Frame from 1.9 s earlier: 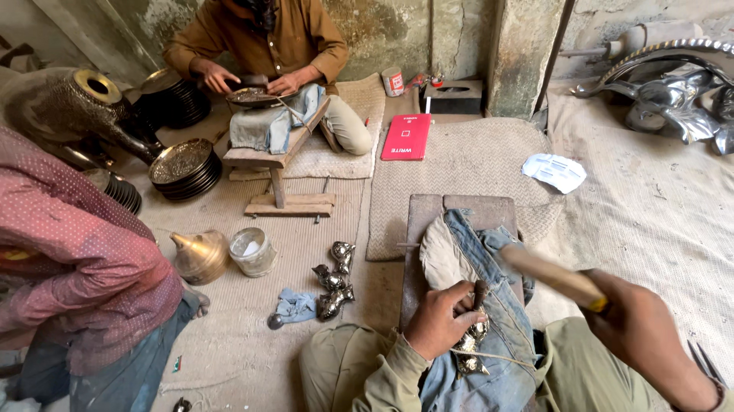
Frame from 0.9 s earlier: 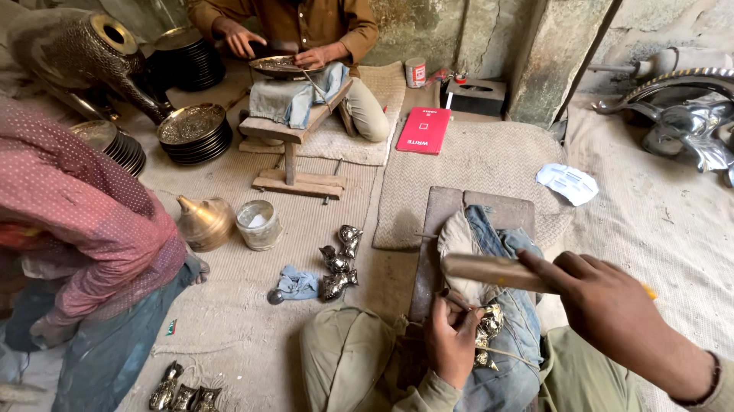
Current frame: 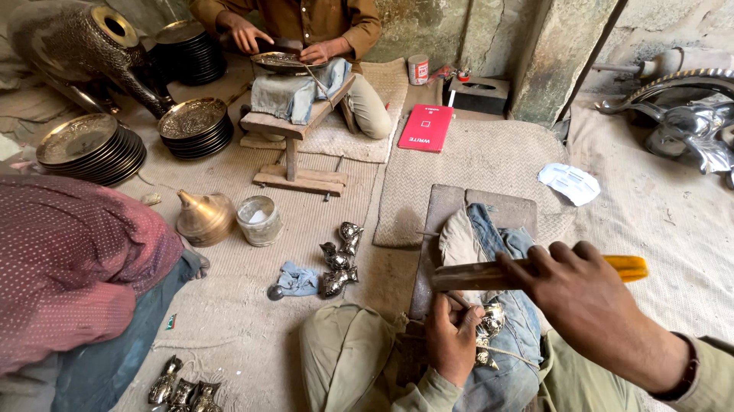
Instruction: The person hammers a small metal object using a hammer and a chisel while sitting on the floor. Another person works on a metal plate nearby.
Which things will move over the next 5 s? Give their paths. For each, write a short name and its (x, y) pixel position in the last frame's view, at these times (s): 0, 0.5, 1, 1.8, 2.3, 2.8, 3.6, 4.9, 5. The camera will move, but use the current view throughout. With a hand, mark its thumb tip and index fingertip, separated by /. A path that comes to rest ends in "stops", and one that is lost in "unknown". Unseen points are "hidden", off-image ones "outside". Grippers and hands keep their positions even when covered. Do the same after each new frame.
wooden stick hammer with yellow handle: (533, 274) (526, 269) (540, 275) (531, 269) (531, 282) (566, 304) (539, 307) (546, 306) (556, 311)
small metal chisel: (458, 302) (462, 299) (465, 301) (461, 302) (467, 305) (463, 315) (463, 326) (468, 317) (465, 326)
left hand: (481, 306)/(466, 302) (483, 309)/(467, 296) (487, 307)/(469, 306) (485, 312)/(468, 306) (488, 316)/(474, 311) (482, 321)/(471, 318) (481, 319)/(463, 303) (485, 320)/(474, 319) (486, 321)/(475, 313)
right hand: (539, 283)/(495, 246) (547, 283)/(498, 241) (554, 287)/(510, 253) (566, 282)/(515, 241) (560, 297)/(507, 254) (586, 318)/(542, 273) (556, 330)/(519, 280) (578, 334)/(538, 278) (571, 330)/(531, 280)

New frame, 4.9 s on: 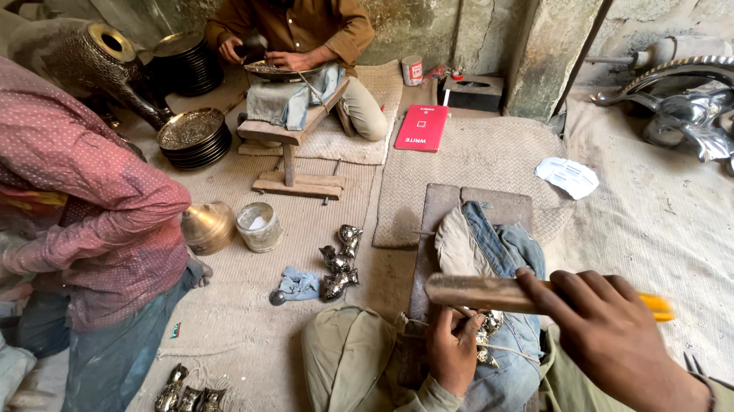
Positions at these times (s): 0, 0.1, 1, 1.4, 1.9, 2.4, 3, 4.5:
wooden stick hammer with yellow handle: (539, 298) (549, 303) (536, 307) (557, 313) (524, 306) (525, 333) (544, 322) (567, 304)
small metal chisel: (464, 312) (462, 322) (458, 327) (464, 314) (457, 302) (462, 289) (492, 279) (504, 277)
left hand: (481, 315)/(471, 314) (482, 316)/(472, 308) (481, 318)/(467, 305) (484, 317)/(475, 313) (471, 318)/(465, 300) (473, 306)/(470, 292) (502, 299)/(497, 277) (508, 298)/(511, 274)
right hand: (572, 324)/(529, 270) (565, 321)/(524, 273) (563, 327)/(535, 278) (567, 329)/(536, 281) (507, 344)/(509, 316) (502, 354)/(505, 317) (545, 360)/(556, 330) (592, 344)/(583, 306)

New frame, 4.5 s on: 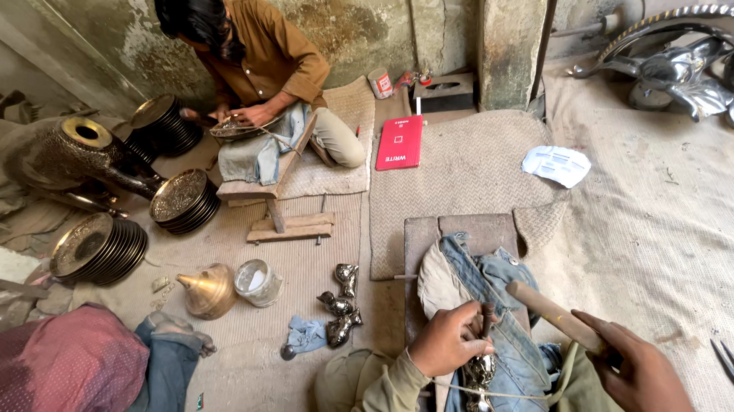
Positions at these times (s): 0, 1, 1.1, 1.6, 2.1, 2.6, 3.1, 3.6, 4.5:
wooden stick hammer with yellow handle: (568, 324) (577, 328) (577, 319) (579, 328) (583, 318) (587, 313) (583, 338) (560, 338) (548, 307)
small metal chisel: (487, 322) (494, 324) (494, 324) (494, 323) (494, 324) (492, 326) (502, 334) (468, 322) (469, 319)
left hand: (494, 347)/(494, 316) (497, 351)/(498, 319) (499, 350)/(501, 323) (498, 350)/(500, 324) (495, 351)/(504, 319) (494, 355)/(498, 326) (496, 361)/(506, 334) (475, 345)/(474, 324) (476, 342)/(479, 321)
right hand: (599, 367)/(584, 323) (608, 352)/(580, 316) (588, 351)/(584, 311) (613, 350)/(586, 317) (592, 345)/(586, 306) (595, 347)/(596, 301) (604, 354)/(586, 327) (587, 354)/(554, 317) (569, 313)/(537, 283)

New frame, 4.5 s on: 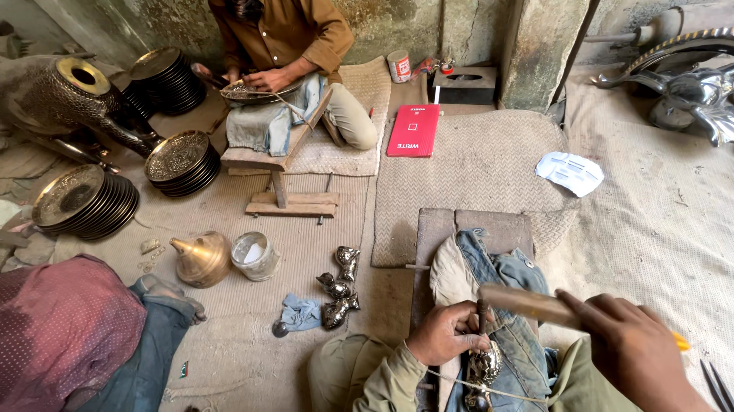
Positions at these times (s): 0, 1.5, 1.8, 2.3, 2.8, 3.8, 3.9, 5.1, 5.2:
wooden stick hammer with yellow handle: (564, 314) (564, 319) (571, 308) (607, 324) (536, 345) (517, 343) (525, 343) (598, 355) (596, 364)
small metal chisel: (482, 317) (481, 322) (480, 320) (483, 330) (478, 332) (481, 340) (474, 341) (503, 347) (500, 347)
small shiny metal bird figurine: (482, 372) (482, 372) (482, 372) (482, 372) (481, 376) (493, 382) (501, 387) (497, 402) (497, 402)
left hand: (486, 341)/(491, 319) (486, 346)/(493, 325) (483, 347)/(490, 323) (485, 353)/(490, 337) (477, 347)/(479, 331) (485, 351)/(481, 338) (484, 349)/(480, 339) (508, 370)/(510, 341) (509, 370)/(506, 347)
right hand: (585, 322)/(556, 289) (594, 333)/(559, 297) (602, 339)/(583, 294) (607, 337)/(614, 303) (523, 374)/(535, 347) (510, 376)/(521, 353) (525, 378)/(534, 349) (621, 385)/(615, 338) (622, 385)/(605, 342)

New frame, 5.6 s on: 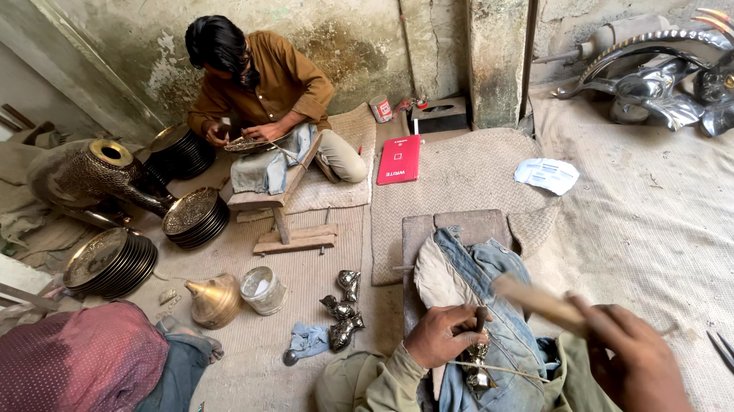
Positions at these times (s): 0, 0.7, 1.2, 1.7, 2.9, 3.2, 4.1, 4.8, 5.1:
wooden stick hammer with yellow handle: (564, 314) (567, 322) (569, 325) (573, 310) (561, 296) (539, 292) (529, 285) (529, 276) (529, 277)
small metal chisel: (481, 320) (480, 322) (483, 323) (472, 312) (456, 307) stops
left hand: (487, 341)/(488, 318) (486, 341)/(492, 319) (487, 342)/(490, 318) (483, 331)/(482, 310) (473, 324)/(460, 309) (475, 326)/(465, 305) stops
right hand: (594, 341)/(565, 302) (597, 340)/(572, 301) (593, 343)/(575, 300) (605, 336)/(584, 296) (587, 325)/(571, 277) (557, 300)/(531, 259) (554, 281)/(505, 256) (557, 283)/(513, 248) (559, 287)/(511, 254)

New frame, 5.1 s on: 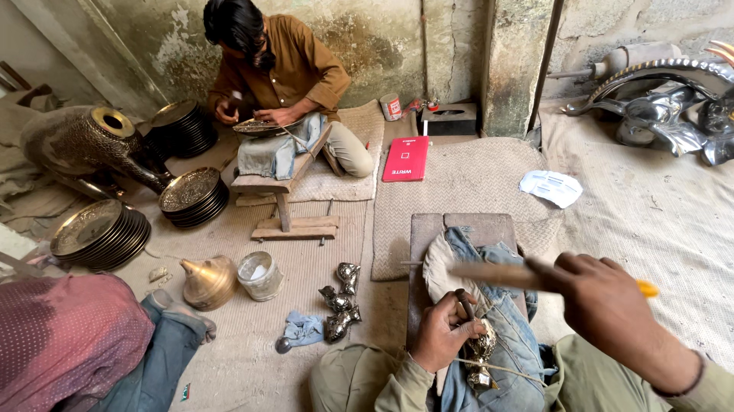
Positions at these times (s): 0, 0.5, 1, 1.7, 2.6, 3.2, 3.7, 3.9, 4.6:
wooden stick hammer with yellow handle: (541, 279) (541, 282) (527, 270) (496, 267) (541, 269) (543, 270) (542, 273) (539, 266) (550, 281)
small metal chisel: (466, 306) (470, 309) (449, 310) (449, 309) (468, 304) stops
left hand: (481, 324)/(474, 305) (482, 324)/(477, 304) (469, 318)/(454, 307) (472, 318)/(457, 310) (486, 317)/(472, 302) stops
right hand: (571, 291)/(525, 256) (564, 283)/(527, 253) (554, 276)/(509, 242) (509, 268)/(471, 246) (578, 286)/(533, 249) (570, 285)/(537, 247) (571, 284)/(528, 254) (577, 283)/(534, 254) (578, 287)/(533, 252)

